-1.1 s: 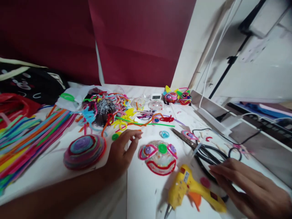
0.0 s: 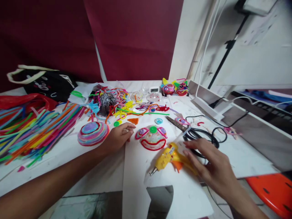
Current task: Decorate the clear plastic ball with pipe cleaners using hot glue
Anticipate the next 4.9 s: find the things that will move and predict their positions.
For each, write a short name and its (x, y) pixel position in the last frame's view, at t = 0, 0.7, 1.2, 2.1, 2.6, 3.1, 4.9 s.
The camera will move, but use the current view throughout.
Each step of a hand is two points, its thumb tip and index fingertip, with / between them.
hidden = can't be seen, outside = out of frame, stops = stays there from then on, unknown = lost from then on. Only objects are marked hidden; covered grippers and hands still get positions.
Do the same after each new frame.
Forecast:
clear plastic half-ball with pipe cleaner face: (152, 137) (149, 137) (147, 127) (139, 116) (135, 111) (136, 111) (138, 113)
left hand: (134, 132)/(135, 129) (130, 145)/(128, 137) (130, 134)/(130, 132) (134, 119)/(135, 117) (130, 111)/(129, 108) (129, 110)/(128, 107) (135, 122)/(138, 119)
right hand: (188, 153)/(184, 146) (158, 153)/(142, 122) (152, 143)/(144, 108) (154, 129)/(159, 102) (183, 159)/(180, 151) (178, 160)/(181, 164) unknown

